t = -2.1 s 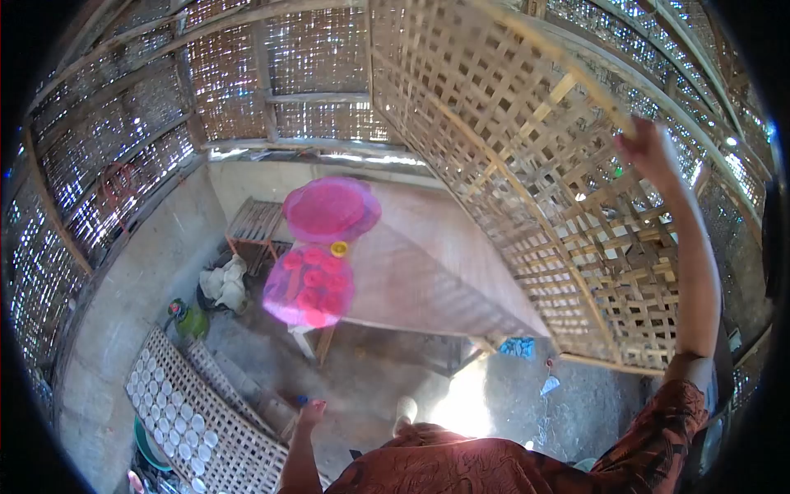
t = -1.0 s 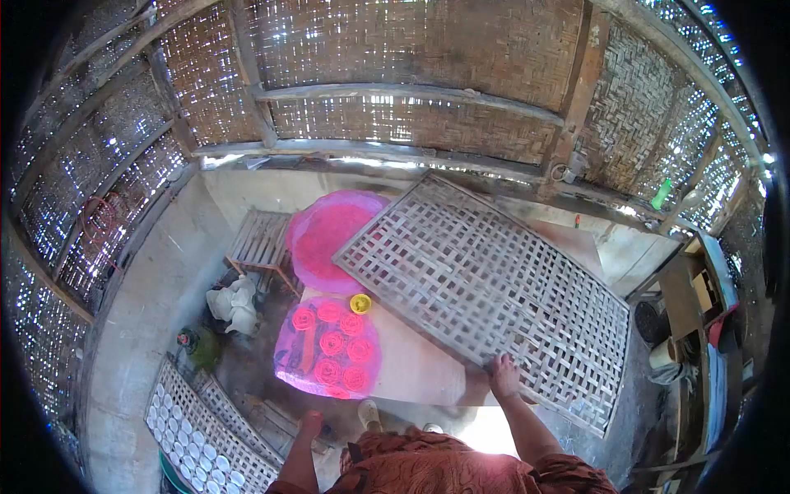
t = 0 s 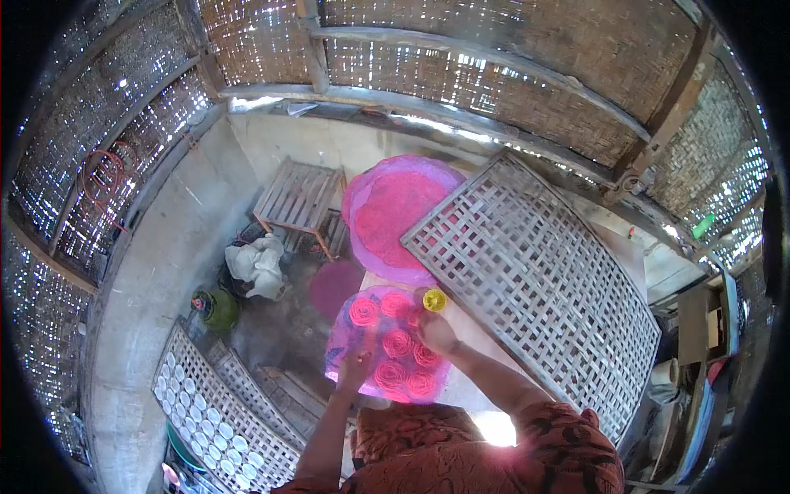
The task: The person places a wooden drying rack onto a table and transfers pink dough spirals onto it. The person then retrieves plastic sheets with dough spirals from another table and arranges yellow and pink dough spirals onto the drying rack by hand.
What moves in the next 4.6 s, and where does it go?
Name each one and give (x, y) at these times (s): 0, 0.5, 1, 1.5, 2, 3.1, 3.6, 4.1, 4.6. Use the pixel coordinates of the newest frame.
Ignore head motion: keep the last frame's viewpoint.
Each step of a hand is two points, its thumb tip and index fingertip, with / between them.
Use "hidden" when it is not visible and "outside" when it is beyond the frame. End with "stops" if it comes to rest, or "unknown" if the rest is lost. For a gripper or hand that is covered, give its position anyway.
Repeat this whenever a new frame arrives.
pink dough spiral: (415, 317) (424, 233) stops
pink dough spiral: (395, 304) (395, 304) (391, 301) (434, 249) (442, 251) stops
pink dough spiral: (364, 311) (364, 311) (364, 306) (331, 279) (427, 277) (461, 268) stops
pink dough spiral: (426, 353) (426, 353) (426, 353) (426, 353) (426, 353) (426, 347) (433, 342) (479, 279) (478, 285)
pink dough spiral: (397, 343) (397, 343) (397, 343) (397, 343) (397, 343) (398, 336) (383, 323) (397, 328) (473, 323)
left hand: (367, 355)/(367, 350) (344, 324)/(345, 320) (372, 315)/(370, 304) (325, 273)/(324, 271) (410, 266)/(411, 262) (406, 346)/(405, 337) (376, 318)/(377, 317) (389, 314)/(392, 312) (455, 316)/(459, 312)
right hand: (422, 328)/(420, 322) (433, 221)/(429, 219) (397, 310)/(397, 301) (437, 238)/(434, 236) (445, 251)/(441, 242) (428, 349)/(434, 342) (436, 349)/(440, 342) (497, 273)/(494, 268) (491, 313)/(487, 305)

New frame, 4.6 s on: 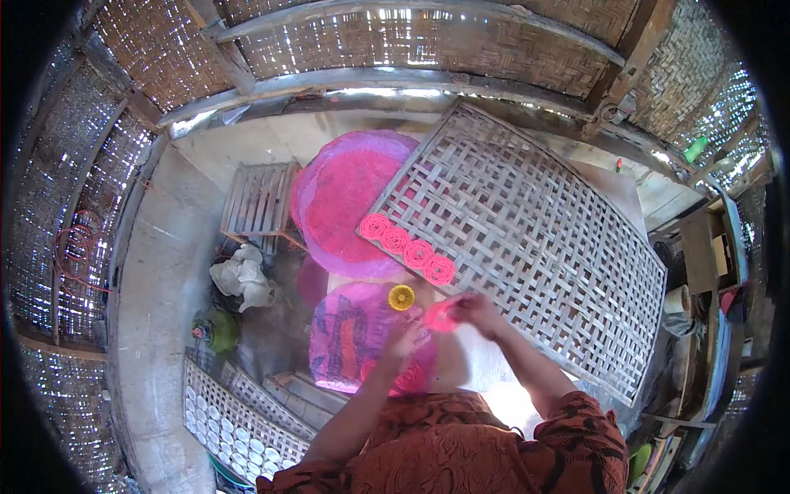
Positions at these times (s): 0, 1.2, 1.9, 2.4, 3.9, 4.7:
purple printed plastic sheet: (373, 338) (373, 338) (373, 338) (373, 338) (423, 362) (427, 371)
pink dough spiral: (441, 317) (468, 285) stops
pink dough spiral: (410, 377) (410, 377) (410, 377) (416, 381) (492, 298) (492, 298)
pink dough spiral: (372, 372) (372, 372) (372, 372) (372, 372) (498, 334) (513, 310)
left hand: (413, 321)/(418, 313) (364, 476)/(373, 469) outside (380, 412)/(383, 404) (441, 403)/(443, 396) (426, 398)/(422, 388)
right hand: (452, 311)/(447, 303) (515, 430)/(507, 431) (483, 442)/(479, 438) (408, 398)/(410, 389) (506, 335)/(502, 331) (446, 379)/(437, 370)

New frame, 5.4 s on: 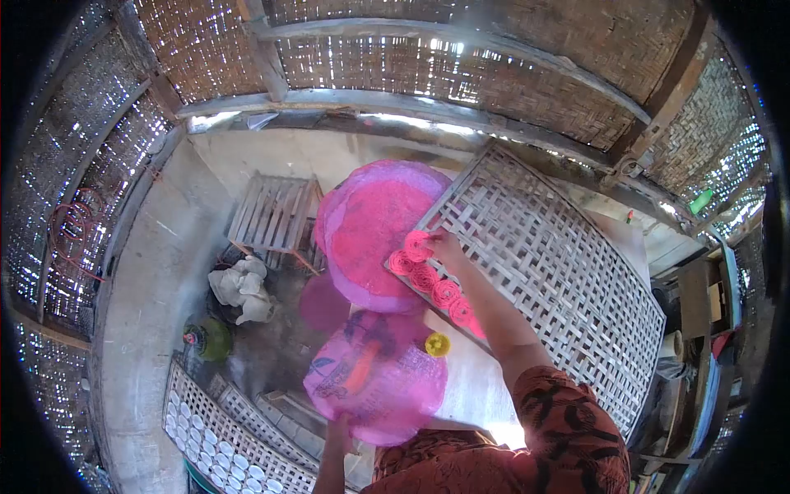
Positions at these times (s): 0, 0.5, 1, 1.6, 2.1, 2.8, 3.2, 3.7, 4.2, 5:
woven bamboo drying rack: (543, 278) (543, 278) (543, 278) (544, 282) (545, 279) (652, 411) stops
purple printed plastic sheet: (377, 377) (346, 358) (350, 168) (359, 217) (386, 204) (474, 251) hidden hidden hidden hidden
small yellow cup: (437, 345) (428, 360) (444, 369) (443, 364) (443, 364) hidden hidden hidden hidden hidden
left hand: (350, 414)/(347, 405) (314, 390)/(314, 374) (304, 151)/(310, 138) (317, 236)/(321, 225) (355, 239)/(338, 223) (501, 377)/(506, 366) (536, 464)/(535, 462) (563, 477)/(562, 476) outside unknown
right hand: (426, 245)/(427, 239) (430, 353)/(426, 344) (449, 364)/(448, 356) (503, 343)/(498, 342) (514, 342)/(503, 339) (523, 443)/(517, 443) outside outside unknown

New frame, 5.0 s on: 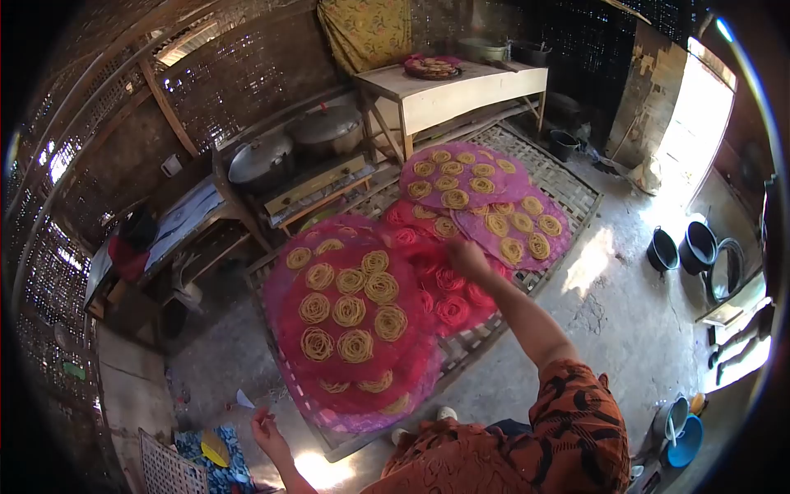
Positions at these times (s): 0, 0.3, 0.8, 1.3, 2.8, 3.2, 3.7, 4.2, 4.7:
red plastic sheet of pink spirals: (447, 278) (447, 247) (439, 271) (434, 271) (438, 274) (464, 257) (394, 248) outside hidden
left hand: (269, 418)/(264, 410) (273, 414)/(272, 408) (272, 397)/(271, 390) (251, 416)/(251, 410) (391, 307)/(433, 297) (422, 267)/(416, 262) (310, 304)/(309, 278) unknown
right hand: (446, 252)/(446, 249) (468, 212)/(461, 207) (499, 290)/(496, 286) (493, 263)/(491, 264) (488, 253)/(483, 245) (511, 234)/(503, 228) (507, 208)/(487, 190) unknown

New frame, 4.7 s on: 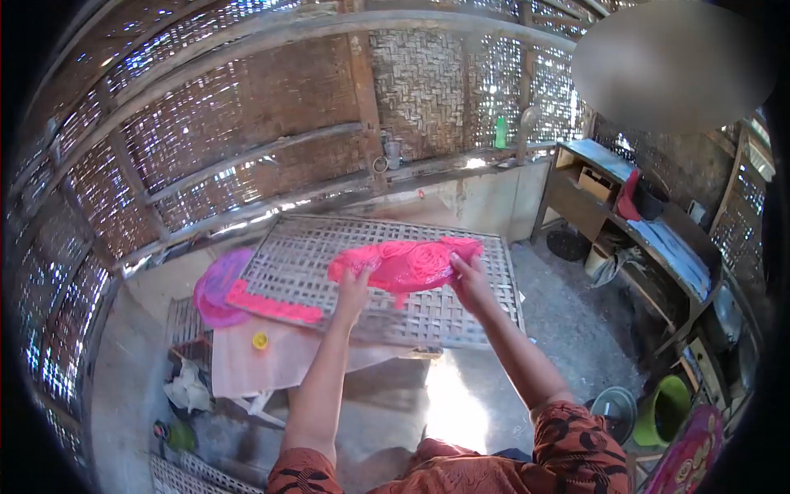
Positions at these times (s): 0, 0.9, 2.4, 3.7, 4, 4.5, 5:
red plastic sheet of pink spirals: (405, 264) (438, 318) stops
left hand: (370, 271)/(371, 263) (471, 377)/(481, 362) unknown

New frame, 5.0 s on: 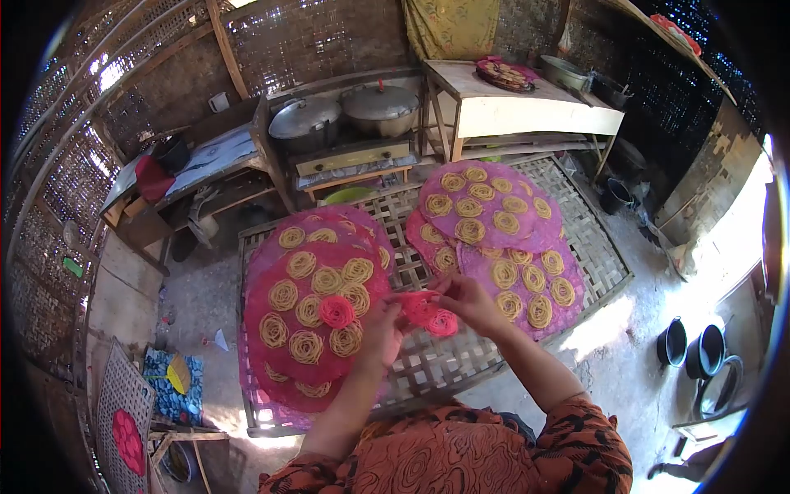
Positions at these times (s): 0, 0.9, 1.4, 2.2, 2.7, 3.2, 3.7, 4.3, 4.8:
pink dough spiral: (417, 305) (422, 314) (416, 347) (392, 363) (406, 344) (405, 362) (354, 454) outside outside
pink dough spiral: (404, 306) (404, 306) (404, 306) (401, 308) (434, 291) (436, 319) (434, 327) (240, 444) (122, 447)
pink dough spiral: (442, 324) (442, 324) (442, 324) (442, 324) (442, 324) (443, 328) (442, 330) (272, 439) (127, 436)
left hand: (397, 301)/(402, 297) (418, 320)/(410, 310) (422, 356)/(411, 336) (386, 364)/(387, 359) (391, 332)/(398, 332) (384, 347)/(392, 344) (328, 449)/(337, 443) outside outside
right hand: (436, 300)/(431, 286) (431, 317)/(429, 306) (426, 346)/(426, 340) (407, 301)/(398, 292) (432, 278)/(428, 280) (444, 336)/(440, 322) (436, 329)/(425, 321) (243, 445)/(241, 438) (116, 444)/(117, 442)

